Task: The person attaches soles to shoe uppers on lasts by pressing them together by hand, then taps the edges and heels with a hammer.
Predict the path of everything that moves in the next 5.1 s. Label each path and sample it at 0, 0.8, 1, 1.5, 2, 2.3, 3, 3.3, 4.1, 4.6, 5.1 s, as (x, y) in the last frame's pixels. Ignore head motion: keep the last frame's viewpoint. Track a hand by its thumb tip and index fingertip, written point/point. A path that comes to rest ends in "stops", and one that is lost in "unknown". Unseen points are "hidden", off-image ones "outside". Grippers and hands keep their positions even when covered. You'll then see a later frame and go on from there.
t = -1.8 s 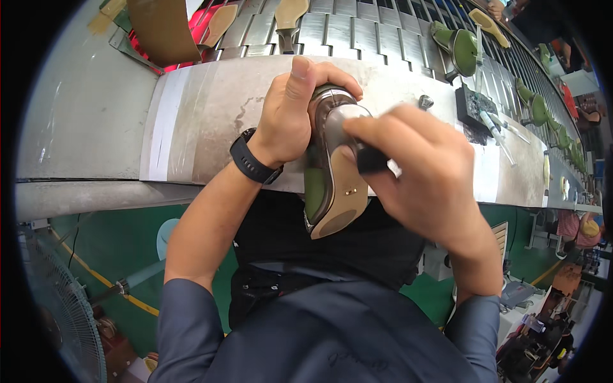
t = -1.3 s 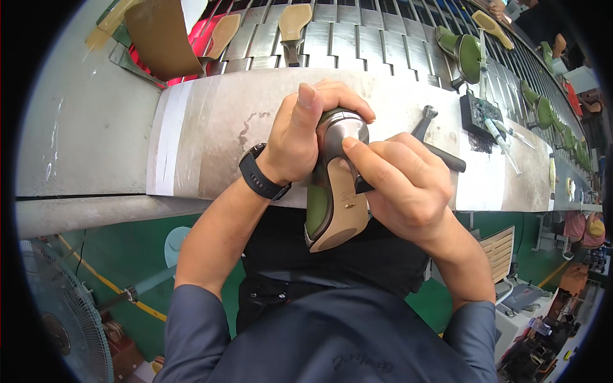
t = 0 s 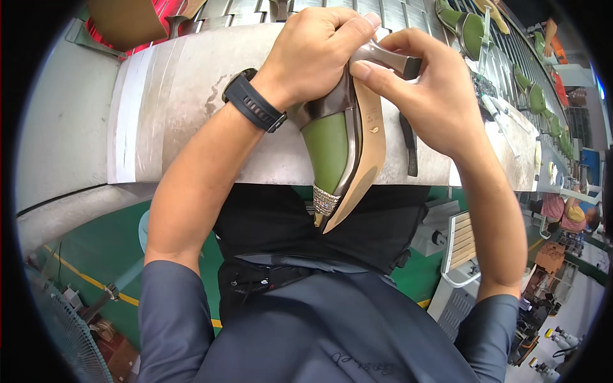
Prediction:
green-lasted heeled sandal with tan sole: (343, 134) (347, 136) (348, 133) (303, 114) (290, 133) (310, 128) (310, 126) (323, 107) (333, 112) (352, 103) (358, 106)
cobbler's hammer: (410, 144) (410, 144) (410, 144) (410, 144) (410, 144) (410, 144) (410, 144) (410, 144) (412, 141) (483, 85) (455, 85)
left hand: (378, 25)/(376, 40) (380, 20)/(372, 39) (384, 26)/(371, 45) (276, 135)/(234, 82) (291, 179)/(273, 116) (316, 189)/(299, 115) (315, 185)/(311, 130) (337, 185)/(317, 121) (335, 129)/(331, 69) (367, 126)/(368, 48) (360, 131)/(373, 45)
right hand: (363, 63)/(385, 60) (354, 110)/(366, 68) (357, 139)/(376, 79) (353, 122)/(368, 61) (325, 129)/(338, 96) (324, 160)/(321, 92) (330, 159)/(327, 101) (345, 131)/(352, 62) (424, 140)/(420, 103) (462, 63)/(439, 58) (428, 88)/(412, 72)

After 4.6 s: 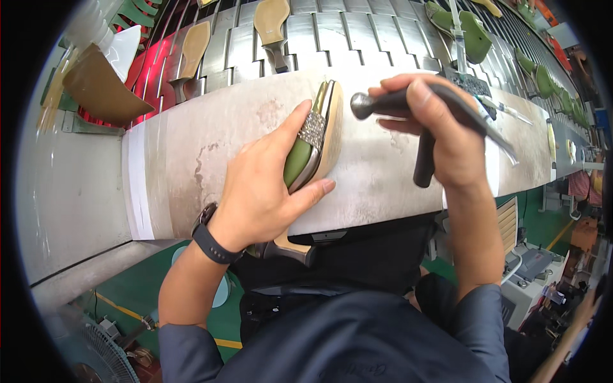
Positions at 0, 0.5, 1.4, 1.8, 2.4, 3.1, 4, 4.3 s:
green-lasted heeled sandal with tan sole: (302, 161) (309, 162) (291, 169) (295, 168) (307, 158) (283, 134) (213, 228) (243, 187)
cobbler's hammer: (436, 103) (376, 95) (338, 226) (314, 257) (378, 190) (394, 82) hidden (353, 272)
left hand: (325, 178)/(306, 98) (321, 182)/(310, 94) (293, 185)/(284, 121) (291, 177)/(287, 134) (329, 168)/(301, 112) (311, 161)/(286, 100) (350, 257)/(331, 215) (323, 245)/(252, 234)
right hand: (405, 84)/(384, 83) (365, 131)/(353, 112) (319, 230)/(327, 196) (302, 259)/(303, 226) (363, 201)/(368, 155) (365, 68)/(362, 71) outside/(440, 285) (345, 244)/(335, 223)

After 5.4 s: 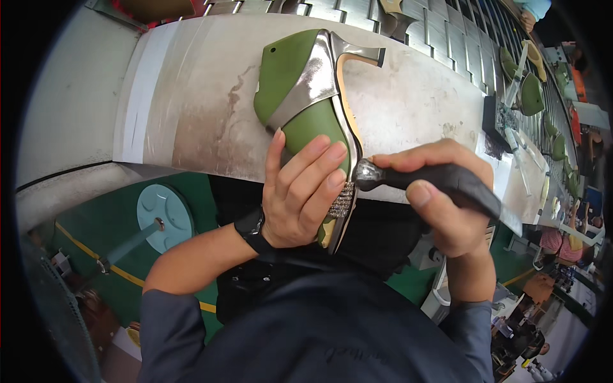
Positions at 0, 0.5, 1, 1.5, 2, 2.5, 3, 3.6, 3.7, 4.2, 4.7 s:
green-lasted heeled sandal with tan sole: (311, 120) (311, 120) (316, 125) (320, 136) (322, 138) (314, 116) (320, 110) (320, 98) (291, 85) (406, 145) (557, 92)
cobbler's hammer: (443, 182) (402, 280) (436, 230) (428, 107) (421, 59) (436, 105) (459, 164) (440, 135) (453, 148) stops
left hand: (343, 190)/(340, 169) (337, 182)/(339, 167) (340, 187)/(344, 174) (348, 202)/(354, 193) (356, 200)/(359, 193) (344, 185)/(348, 166) (363, 194)/(353, 157) (339, 194)/(286, 107) (223, 165)/(232, 82) (310, 127)/(308, 83) (338, 145)/(339, 118)
right hand: (406, 192)/(400, 164) (361, 272)/(364, 245) (396, 233)/(405, 192) (396, 105)/(388, 96) (381, 63)/(378, 68) (404, 104)/(393, 108) (413, 162)/(410, 144) (453, 144)/(459, 112) (446, 162)/(453, 126) (503, 218)/(456, 156) (564, 94)/(555, 93)

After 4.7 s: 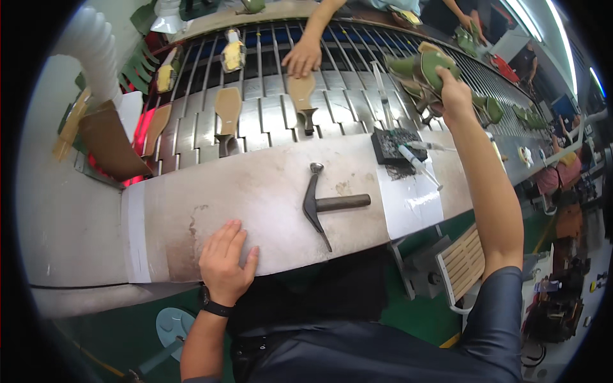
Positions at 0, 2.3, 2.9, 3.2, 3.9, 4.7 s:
green-lasted heeled sandal with tan sole: (426, 72) (423, 100) stops
sandal upper on green last: (233, 53) (181, 184) (148, 265) (140, 265) (153, 243) (137, 359)
tan sole with metallic heel: (227, 115) (266, 137) (289, 163) (288, 160) (263, 176) (351, 274)
left hand: (248, 247)/(239, 230) (181, 234)/(149, 196) (116, 238)/(110, 225) (102, 214)/(97, 183) (96, 211)/(99, 173) (141, 225)/(158, 158)
right hand: (434, 67)/(430, 73) (265, 151)/(286, 121) (258, 236)/(259, 222) (237, 198)/(246, 199) (261, 237)/(268, 223) (328, 305)/(316, 295)

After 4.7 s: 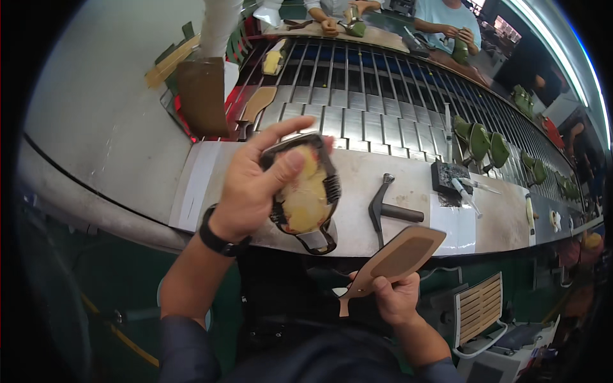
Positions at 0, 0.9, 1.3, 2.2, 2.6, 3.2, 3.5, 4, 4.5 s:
sandal upper on green last: (305, 191) (287, 202) (280, 189) (260, 192) (260, 190) (290, 170) (250, 197) (266, 198) (279, 196)
tan sole with metallic heel: (391, 266) (365, 228) (370, 230) (296, 224) (296, 226) (299, 221) (282, 240) (305, 198) (321, 188)
left hand: (286, 142)/(303, 110) (266, 157)/(308, 141) (243, 132)/(283, 114) (290, 243)/(312, 152) (288, 209)/(312, 151) (270, 175)/(318, 150) (267, 192)/(291, 178) (247, 134)/(302, 126) (289, 153)/(313, 113)
right hand: (374, 277)/(363, 270) (378, 230)/(346, 219) (382, 232)/(360, 220) (307, 243)/(294, 241) (305, 244)/(291, 239) (311, 232)/(299, 238) (286, 248)/(287, 261) (327, 193)/(307, 196) (340, 179)/(323, 181)

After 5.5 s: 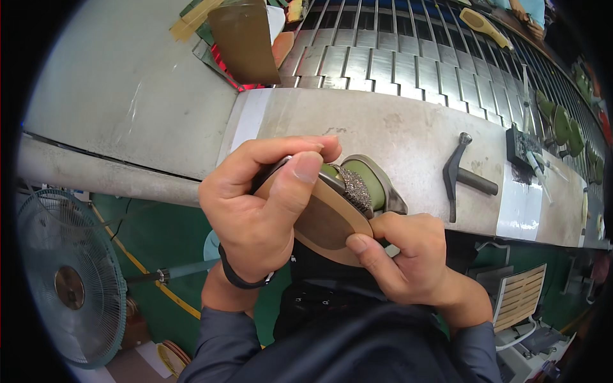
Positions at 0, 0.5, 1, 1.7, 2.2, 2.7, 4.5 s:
sandal upper on green last: (354, 187) (376, 132) (371, 158) (393, 147) (370, 199) (364, 199) (382, 179)
tan sole with metallic heel: (326, 222) (349, 175) (401, 144) (432, 166) (391, 198) (385, 211) (409, 187)
left hand: (305, 154)/(314, 145) (338, 55)/(348, 60) (401, 25)/(405, 39) (388, 39)/(431, 54) (333, 100)/(386, 123) (338, 105)/(397, 131) (414, 90)/(413, 103)
right hand: (347, 240)/(364, 238) (370, 185)/(382, 203) (407, 152)/(395, 169) (456, 115)/(450, 90) (425, 250)/(432, 225) (402, 185)/(393, 163) (397, 135)/(411, 139)

